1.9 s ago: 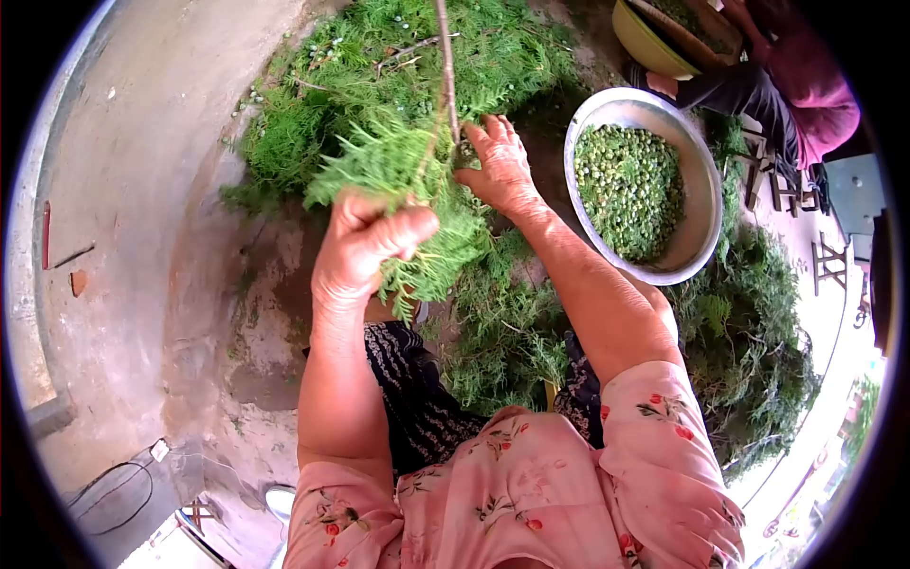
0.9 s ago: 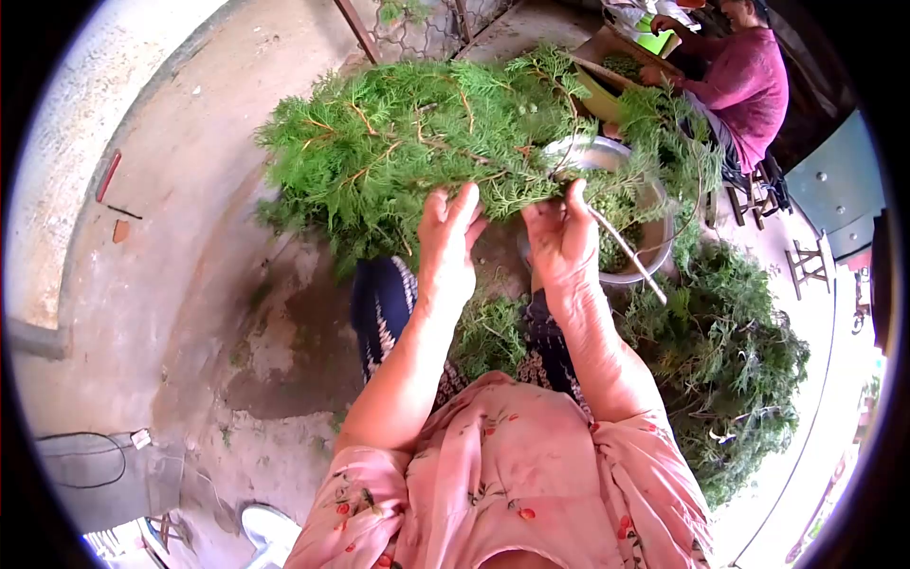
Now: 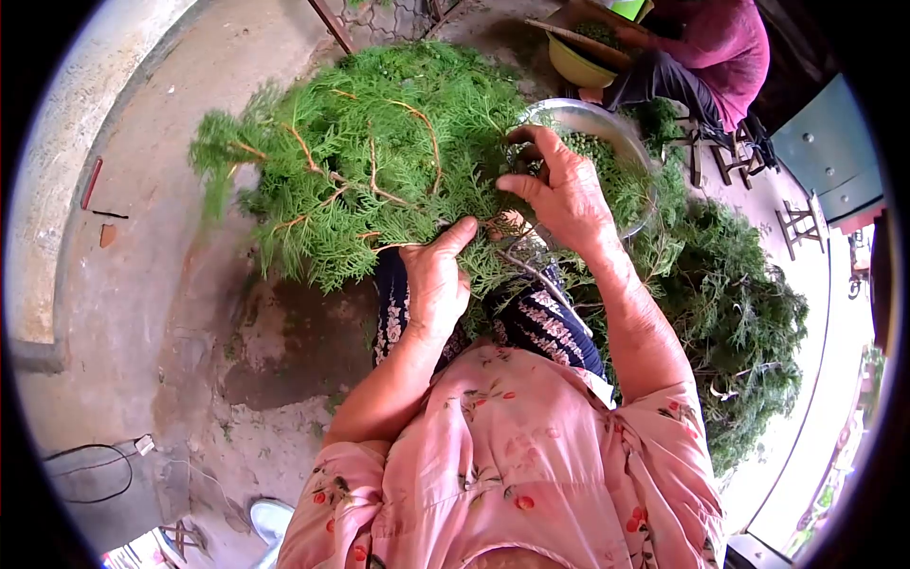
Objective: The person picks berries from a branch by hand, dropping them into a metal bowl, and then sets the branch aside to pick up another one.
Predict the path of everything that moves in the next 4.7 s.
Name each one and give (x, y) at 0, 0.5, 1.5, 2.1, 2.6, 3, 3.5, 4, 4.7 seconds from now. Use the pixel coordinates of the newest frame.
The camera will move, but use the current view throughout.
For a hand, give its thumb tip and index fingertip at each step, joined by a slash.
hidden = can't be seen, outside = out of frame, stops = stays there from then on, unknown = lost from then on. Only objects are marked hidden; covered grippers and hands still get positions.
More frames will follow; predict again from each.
large leafy cypress branch: (419, 202) (434, 213) (423, 199) (470, 115) (564, 99) (612, 131) (658, 170) (714, 248) (746, 334)
left hand: (473, 220)/(450, 192) (505, 232)/(490, 210) (498, 220)/(483, 204) (499, 213)/(490, 194) (461, 197)/(465, 188) (451, 211)/(462, 203) (463, 214)/(474, 205) (469, 212)/(479, 201) (465, 205)/(474, 194)
right hand: (509, 177)/(524, 135) (523, 184)/(529, 170) (514, 280)/(510, 204) (586, 210)/(587, 190) (641, 190)/(646, 180) (652, 176)/(646, 186) (677, 186)/(670, 187) (725, 243)/(724, 241) (753, 350)/(749, 352)

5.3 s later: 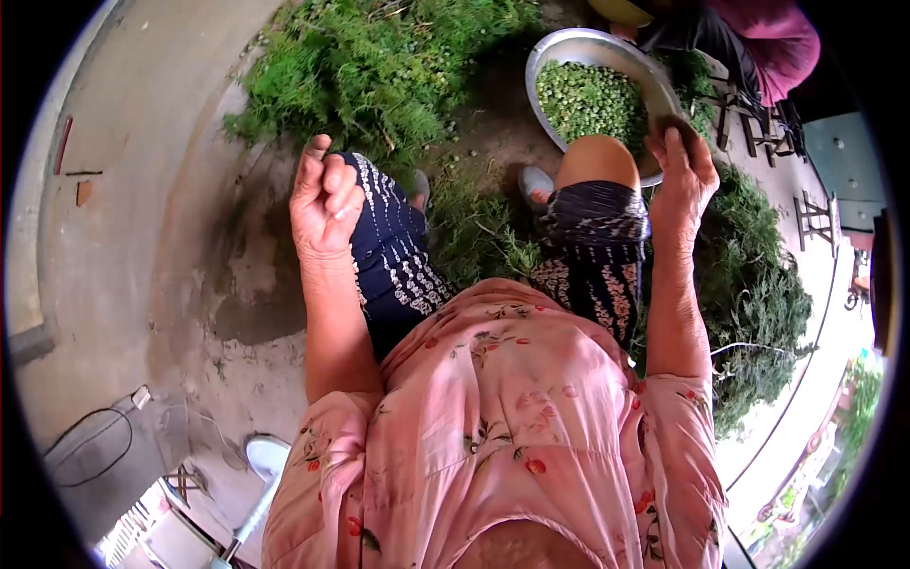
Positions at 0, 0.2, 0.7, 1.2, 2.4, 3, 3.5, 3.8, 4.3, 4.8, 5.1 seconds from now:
left hand: (306, 162)/(328, 140) (277, 181)/(298, 156) (265, 137)/(283, 122) (337, 66)/(343, 69) (280, 87)/(296, 79) (297, 73)/(321, 66) (308, 65)/(326, 59) (306, 68)/(325, 61) (294, 76)/(316, 65) (304, 69)/(325, 61) (316, 63)/(333, 58)
right hand: (675, 135)/(672, 121) (607, 118)/(602, 101) (558, 116)/(548, 106) (458, 145)/(457, 146) (464, 170)/(467, 165) (454, 168)/(457, 153) (485, 104)/(489, 97) (517, 85)/(519, 74) (442, 143)/(445, 125) (454, 133)/(457, 130) (511, 90)/(514, 87)

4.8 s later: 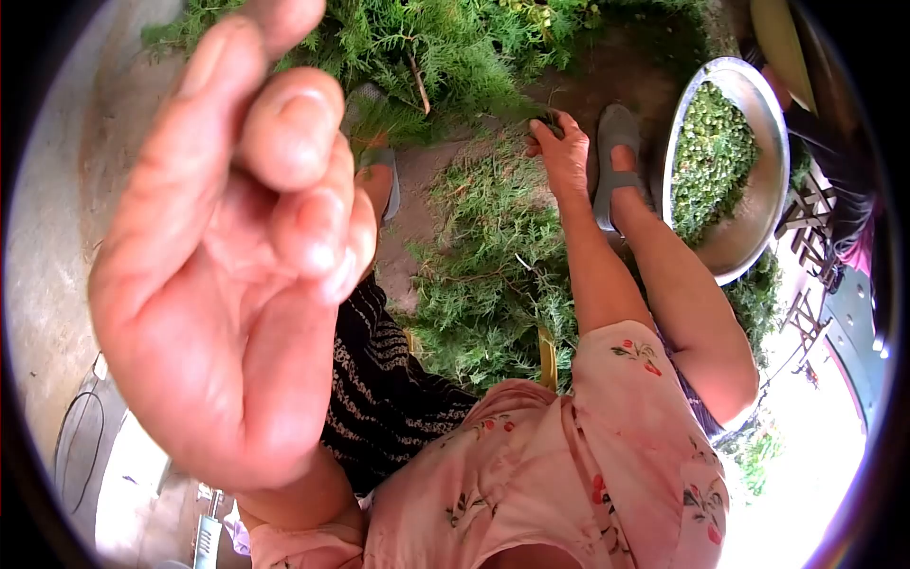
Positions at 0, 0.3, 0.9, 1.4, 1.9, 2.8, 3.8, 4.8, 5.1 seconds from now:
cypress branch with green berries: (476, 43) (476, 43) (476, 43) (476, 43) (476, 43) (476, 43) (445, 50) hidden hidden
left hand: (175, 82)/(296, 3) (230, 45)/outside (166, 98)/(305, 17) (139, 130)/(246, 44) (173, 75)/(270, 9) (114, 62)/(143, 28) (101, 97)/(139, 52) unknown
right hand: (535, 123)/(538, 115) (662, 130)/(666, 125) (493, 168)/(496, 158) (477, 122)/(474, 106) (600, 144)/(604, 131) outside (454, 76)/(449, 81) outside/(626, 30) (654, 92)/(642, 136)

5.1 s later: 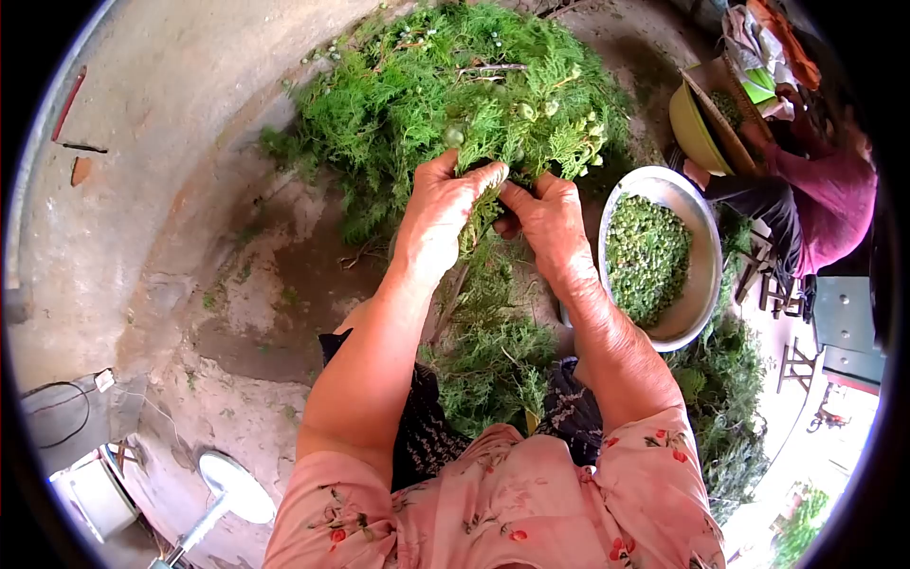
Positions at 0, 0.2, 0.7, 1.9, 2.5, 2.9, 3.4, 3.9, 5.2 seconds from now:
cypress branch with green berries: (509, 156) (509, 153) (532, 170) (565, 186) (570, 199) (565, 198) (547, 206) (510, 186) (470, 161)
left hand: (498, 168)/(495, 160) (501, 158)/(501, 153) (515, 196)/(529, 180) (531, 157)/(554, 175) (583, 185)/(581, 191) (554, 165)/(549, 207) (556, 156)/(554, 204) (378, 107)/(366, 99) (485, 128)/(477, 124)
right hand: (501, 185)/(506, 198) (519, 178)/(519, 186) (530, 182)/(539, 142) (711, 213)/(717, 204) (612, 170)/(598, 163) (725, 192)/(730, 180) (580, 229)/(567, 197) (614, 210)/(617, 197) (516, 201)/(520, 172)

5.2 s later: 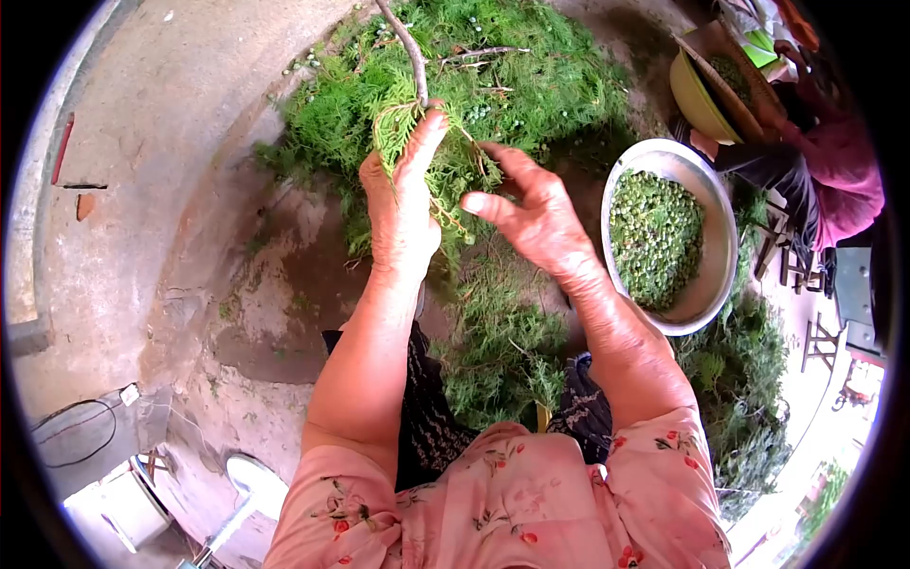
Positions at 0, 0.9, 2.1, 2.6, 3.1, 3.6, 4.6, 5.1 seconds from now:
cypress branch with green berries: (427, 156) (412, 179) (450, 186) (478, 209) (464, 218) (477, 209) (518, 347) (494, 323)
left hand: (429, 121)/(429, 117) (387, 149)/(382, 131) (430, 154)/(432, 142) (434, 152)/(446, 149) (362, 149)/(368, 155) (379, 151)/(387, 151) (517, 307)/(427, 233) (526, 350)/(524, 361)
right hand: (473, 193)/(480, 161) (484, 233)/(489, 278) (464, 228)/(456, 240) (513, 289)/(499, 315) (731, 261)/(718, 257) (726, 273)/(727, 265) (569, 357)/(562, 349) (532, 376)/(531, 375)

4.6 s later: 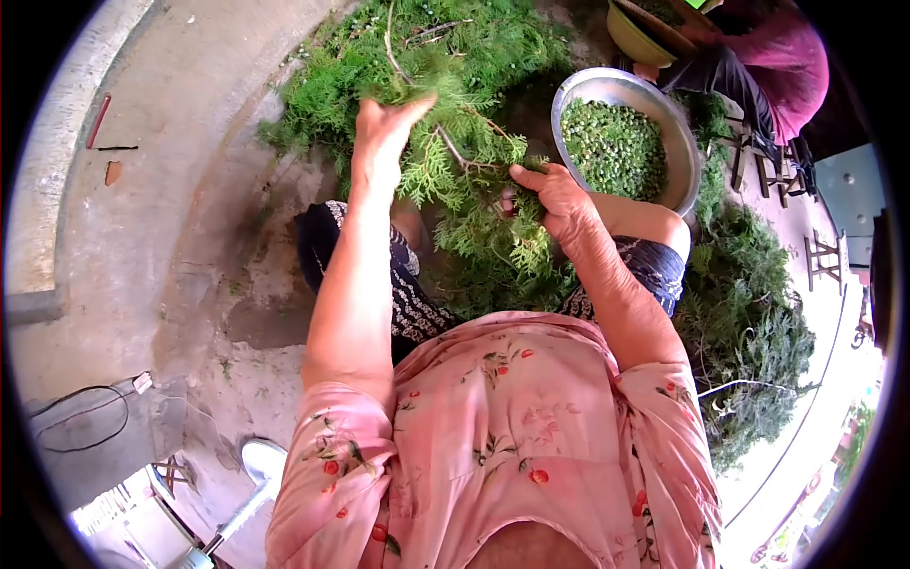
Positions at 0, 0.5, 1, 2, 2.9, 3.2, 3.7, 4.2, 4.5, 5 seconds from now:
cypress branch with green berries: (462, 159) (443, 153) (454, 184) (443, 189) (411, 196) (405, 187) (460, 180) (472, 197) (482, 192) (478, 185)
left hand: (439, 99)/(385, 91) (476, 177)/(478, 191) (452, 181)/(462, 178) (437, 178)/(455, 179) (422, 181)/(440, 194) (441, 177)/(458, 195) (400, 173)/(414, 174) (479, 190)/(485, 189) (481, 190)/(475, 185) (475, 188)/(463, 190)
right hand: (511, 170)/(507, 173) (484, 192)/(487, 202) (474, 245)/(469, 251) (490, 238)/(486, 268) (687, 146)/(693, 142) (514, 204)/(519, 166) (509, 182)/(506, 181) (505, 205)/(499, 211) (521, 187)/(515, 192) (473, 227)/(476, 221)

